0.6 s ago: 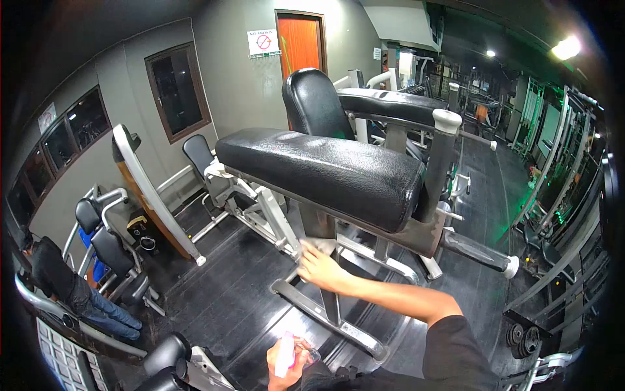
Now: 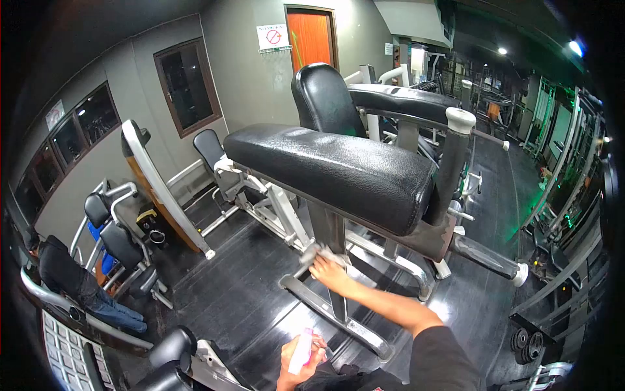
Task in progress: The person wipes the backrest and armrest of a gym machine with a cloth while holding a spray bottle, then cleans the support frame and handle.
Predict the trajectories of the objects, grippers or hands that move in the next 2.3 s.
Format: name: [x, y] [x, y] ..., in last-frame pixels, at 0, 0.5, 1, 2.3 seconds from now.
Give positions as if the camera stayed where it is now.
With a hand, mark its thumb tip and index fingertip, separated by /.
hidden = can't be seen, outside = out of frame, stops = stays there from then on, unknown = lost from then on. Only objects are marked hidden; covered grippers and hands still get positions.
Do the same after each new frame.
grey cleaning cloth: [320, 255] [356, 251] [343, 254] [338, 238]
pink and white spray bottle: [302, 352] [293, 351] [301, 344] [272, 274]
left hand: [323, 345]/[320, 344] [314, 344]/[310, 340] [322, 337]/[319, 333] [291, 276]/[290, 268]
right hand: [316, 271]/[316, 263] [371, 249]/[380, 238] [337, 269]/[342, 252] [334, 244]/[337, 228]

